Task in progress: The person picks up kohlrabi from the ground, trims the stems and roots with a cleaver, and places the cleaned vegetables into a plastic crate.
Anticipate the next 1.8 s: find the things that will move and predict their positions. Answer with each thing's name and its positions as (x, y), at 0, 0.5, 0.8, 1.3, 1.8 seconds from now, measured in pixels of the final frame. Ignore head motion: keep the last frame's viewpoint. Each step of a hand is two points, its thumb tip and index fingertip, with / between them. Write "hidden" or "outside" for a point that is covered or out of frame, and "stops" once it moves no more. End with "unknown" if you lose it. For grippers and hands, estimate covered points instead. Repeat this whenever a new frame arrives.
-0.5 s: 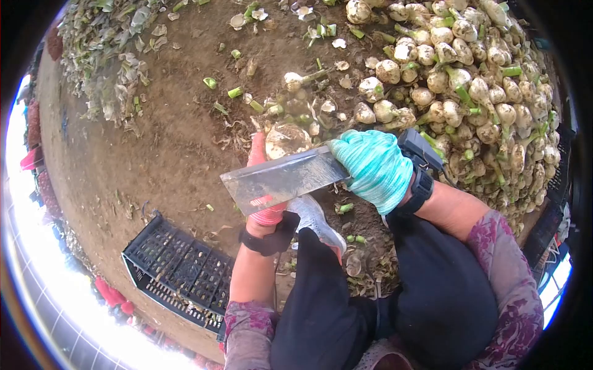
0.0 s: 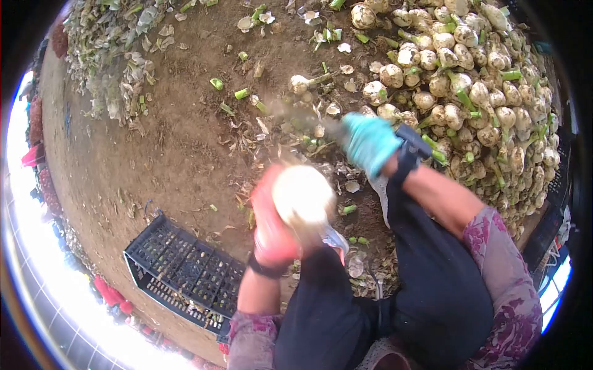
steel cleaver: (301, 120) (314, 99) (292, 155) (358, 95) (360, 59)
large pale kohlrabi bulb: (303, 196) (305, 171) (286, 165) (448, 80) hidden
left hand: (313, 209)/(295, 160) (289, 175)/(285, 152) (297, 172)/(293, 159) (316, 140)/(302, 103) (307, 90)/(292, 86)
right hand: (353, 135)/(354, 132) (322, 178)/(318, 152) (334, 160)/(337, 143) (360, 141)/(366, 133) (352, 103)/(358, 99)

